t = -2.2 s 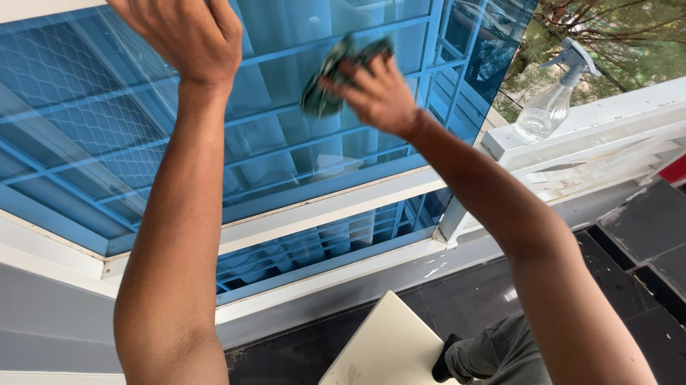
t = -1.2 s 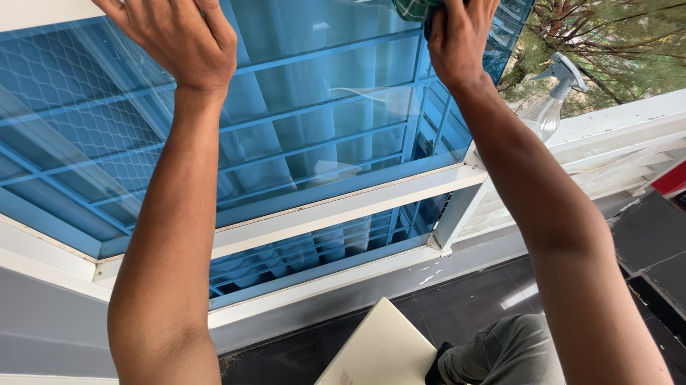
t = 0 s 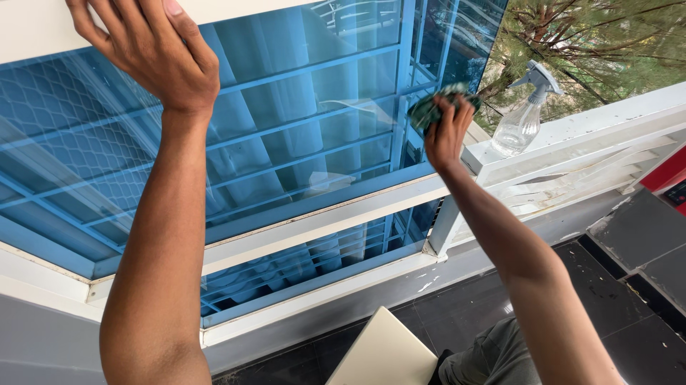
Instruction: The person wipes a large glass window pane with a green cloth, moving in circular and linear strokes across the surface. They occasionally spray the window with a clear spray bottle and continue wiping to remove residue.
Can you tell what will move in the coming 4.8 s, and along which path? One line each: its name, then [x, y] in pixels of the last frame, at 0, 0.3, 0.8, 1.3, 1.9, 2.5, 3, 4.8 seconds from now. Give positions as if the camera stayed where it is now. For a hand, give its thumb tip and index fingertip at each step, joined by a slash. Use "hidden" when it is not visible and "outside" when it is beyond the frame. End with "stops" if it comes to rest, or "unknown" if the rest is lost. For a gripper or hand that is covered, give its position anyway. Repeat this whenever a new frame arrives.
green checked cloth: [439, 108] [471, 17] [452, 142] [456, 76] [438, 166] [421, 47] [397, 181] [295, 150]
right hand: [442, 118]/[441, 95] [490, 11]/outside [439, 159]/[469, 131] [451, 98]/[467, 50] [419, 181]/[451, 155] [423, 39]/[453, 1] [393, 188]/[408, 172] [304, 164]/[289, 140]

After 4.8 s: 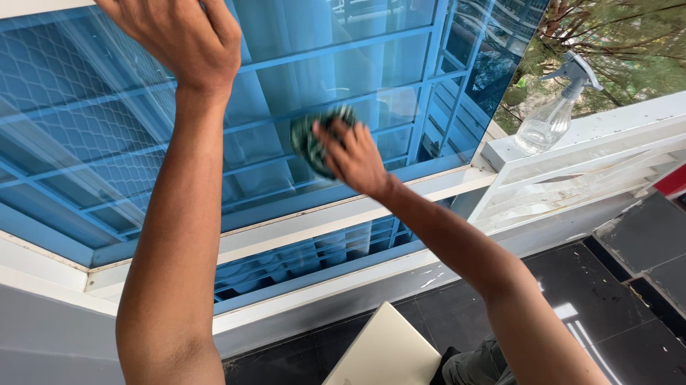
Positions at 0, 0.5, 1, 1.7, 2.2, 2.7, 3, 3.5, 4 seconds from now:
green checked cloth: [322, 139] [307, 118] [297, 188] [264, 62] [309, 206] [308, 39] [447, 22] [430, 29] [434, 43]
right hand: [329, 154]/[318, 128] [325, 127]/[300, 106] [309, 201]/[285, 188] [265, 83]/[243, 35] [322, 212]/[292, 208] [326, 37]/outside [465, 15]/outside [435, 33]/outside [435, 43]/[439, 6]

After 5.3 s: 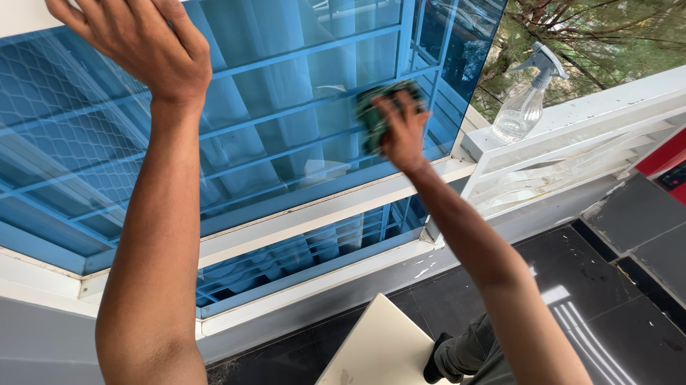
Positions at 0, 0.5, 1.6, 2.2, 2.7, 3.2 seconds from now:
green checked cloth: [386, 113] [397, 135] [447, 152] [299, 203] [435, 153] hidden
right hand: [385, 134]/[376, 102] [397, 134]/[416, 115] [441, 158]/[456, 151] [307, 205]/[304, 191] [439, 145]/[449, 142] unknown

